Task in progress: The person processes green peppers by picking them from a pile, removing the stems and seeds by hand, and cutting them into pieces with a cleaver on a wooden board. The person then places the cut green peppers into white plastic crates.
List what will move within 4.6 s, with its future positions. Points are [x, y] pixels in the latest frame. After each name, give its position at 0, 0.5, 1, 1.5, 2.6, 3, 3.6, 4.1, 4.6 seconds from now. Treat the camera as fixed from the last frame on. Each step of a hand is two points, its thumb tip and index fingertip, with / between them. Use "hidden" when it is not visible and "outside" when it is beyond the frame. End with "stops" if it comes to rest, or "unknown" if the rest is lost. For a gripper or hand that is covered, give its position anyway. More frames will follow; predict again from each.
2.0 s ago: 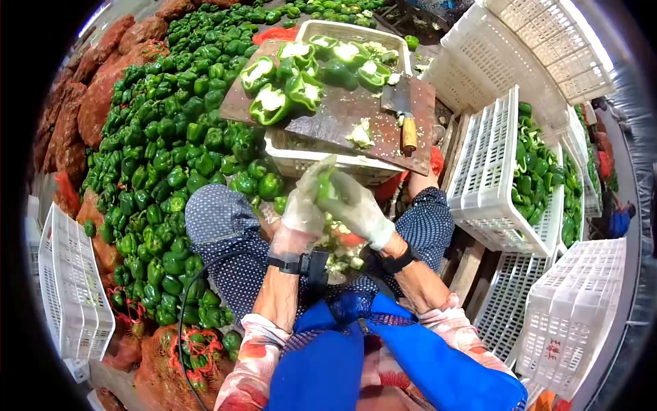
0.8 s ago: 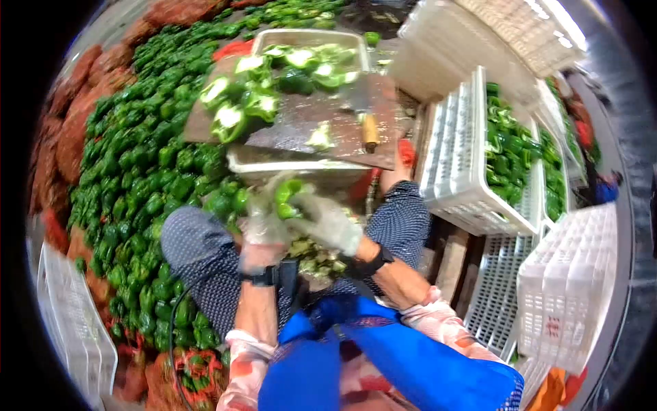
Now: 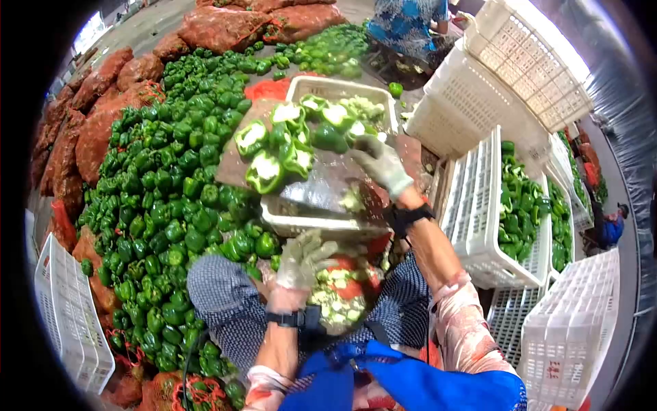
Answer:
green pepper half: [328, 138] [334, 150] [318, 267] [330, 262] [298, 256] [311, 246] [323, 253] [393, 243] hidden
left hand: [289, 240]/[316, 233] [296, 230]/[315, 224] [292, 244]/[320, 235] [324, 247]/[324, 228] [254, 243]/[293, 216] [301, 255]/[301, 219] [332, 248]/[322, 224] [333, 245]/[334, 229] [307, 238]/[315, 229]
right hand: [352, 152]/[358, 140] [333, 151]/[343, 133] [332, 250]/[332, 232] [333, 260]/[333, 232] [352, 250]/[349, 232] [305, 273]/[312, 261] [323, 269]/[324, 260] [399, 247]/[388, 239] [350, 207]/[358, 183]

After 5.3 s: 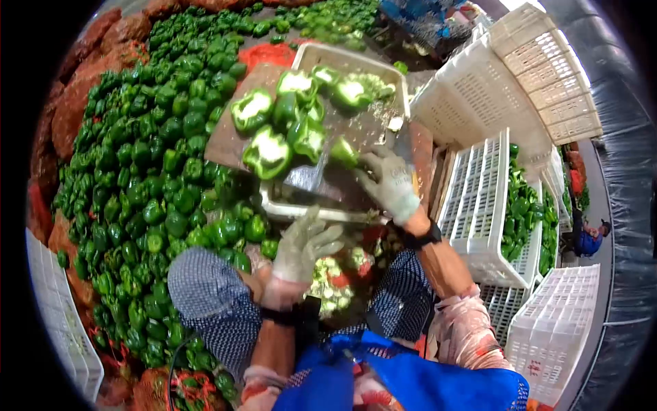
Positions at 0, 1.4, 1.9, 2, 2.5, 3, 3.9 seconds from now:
green pepper half: [344, 153] [332, 272] [344, 253] [369, 252] hidden hidden hidden
green pepper half: [307, 139] [307, 139] [307, 139] [307, 139] [307, 139] [318, 161] [332, 265]
left hand: [301, 222]/[318, 212] [310, 249]/[342, 230] [311, 244]/[331, 222] [321, 250]/[330, 219] [317, 239]/[326, 227] [296, 237]/[310, 215] [322, 244]/[341, 230]
right hand: [359, 172]/[361, 164] [361, 264]/[360, 239] [373, 258]/[373, 241] [386, 247]/[384, 235] [414, 182]/[411, 167] [322, 172]/[328, 163] [339, 287]/[331, 258]

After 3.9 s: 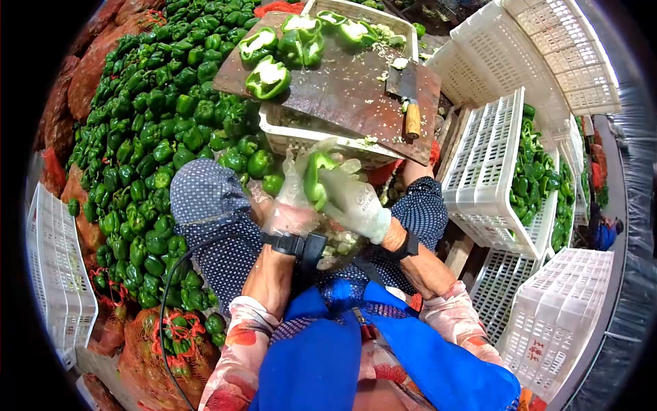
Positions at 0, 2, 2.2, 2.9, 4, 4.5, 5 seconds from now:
green pepper half: [319, 179] [340, 187] [321, 172] [326, 173] [443, 154] hidden hidden
green pepper half: [268, 78] [268, 78] [268, 78] [268, 78] [268, 78] [268, 78] [300, 152]
left hand: [307, 151]/[332, 145] [336, 175]/[353, 146] [298, 153]/[335, 137] [319, 161]/[336, 144] [321, 159]/[348, 152] [288, 148]/[305, 138] [283, 149]/[297, 131]
right hand: [324, 205]/[318, 172] [367, 188]/[355, 200] [371, 179]/[358, 167] [374, 146]/[374, 129] [453, 176]/[444, 152] [304, 76]/[314, 62] [317, 140]/[317, 122]

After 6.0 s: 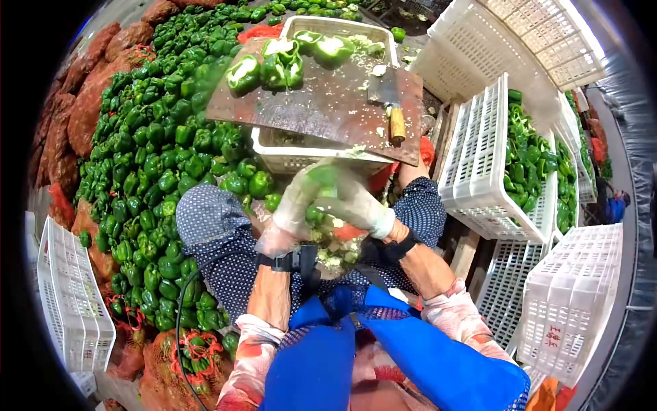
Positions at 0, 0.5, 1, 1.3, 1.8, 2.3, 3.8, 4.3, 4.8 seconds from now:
green pepper half: [322, 185] [295, 179] [324, 193] [317, 199] [389, 157] hidden hidden hidden hidden
green pepper half: [332, 51] [332, 51] [332, 51] [332, 51] [332, 51] [332, 51] [318, 203] [323, 204] [302, 193]
left hand: [318, 184]/[332, 165] [288, 169]/[309, 157] [328, 212]/[331, 191] [320, 212]/[324, 191] [301, 172]/[336, 163] [304, 160]/[314, 157] [311, 187]/[333, 171] [326, 191]/[332, 177] [294, 175]/[313, 160]
right hand: [317, 207]/[314, 178] [343, 200]/[344, 179] [336, 183]/[331, 169] [398, 137]/[382, 139] [402, 168]/[392, 158] [374, 57]/[380, 49] [318, 214]/[316, 189] [324, 220]/[326, 203] [319, 198]/[319, 184]

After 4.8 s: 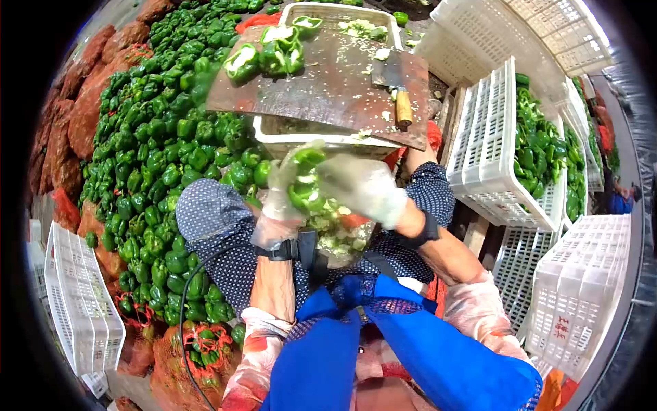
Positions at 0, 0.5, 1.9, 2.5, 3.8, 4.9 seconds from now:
green pepper half: [307, 181] [325, 174] [317, 173] [298, 169] hidden hidden
green pepper half: [272, 60] [272, 60] [272, 60] [272, 60] [272, 60] [319, 166]
left hand: [297, 163]/[317, 146] [326, 163]/[332, 149] [304, 163]/[324, 142] [280, 158]/[301, 132] [286, 147]/[304, 136] [303, 155]/[323, 140]
right hand: [324, 186]/[323, 171] [323, 186]/[338, 185] [317, 201]/[320, 191] [361, 207]/[354, 188] [305, 50]/[319, 46] [333, 189]/[317, 165]

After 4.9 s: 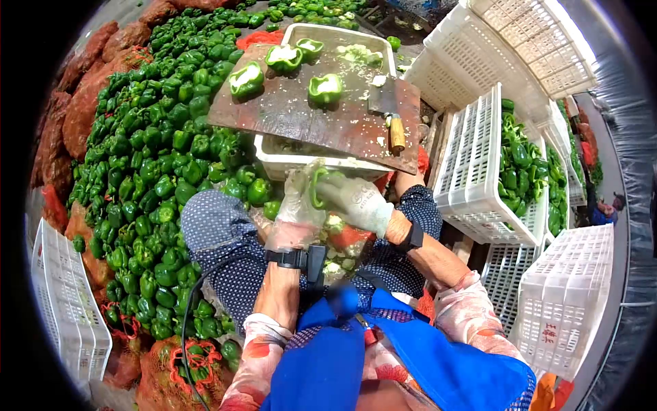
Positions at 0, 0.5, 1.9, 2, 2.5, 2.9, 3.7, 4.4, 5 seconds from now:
green pepper half: [324, 89] [324, 89] [324, 89] [325, 87] [322, 152] [317, 185] [317, 194] [340, 222] [339, 213]
left hand: [308, 176]/[325, 163] [313, 173]/[336, 168] [299, 169]/[316, 164] [296, 165]/[311, 160] [297, 158]/[306, 151] [315, 175]/[323, 164] [319, 184]/[333, 170] [354, 219]/[356, 193] [348, 215]/[351, 191]
right hand: [332, 209]/[318, 186] [318, 212]/[317, 195] [362, 115]/[369, 97] [336, 98]/[335, 77] [315, 156]/[321, 145] [316, 200]/[325, 175] [318, 215]/[320, 194] [345, 247]/[329, 234] [338, 237]/[334, 212]

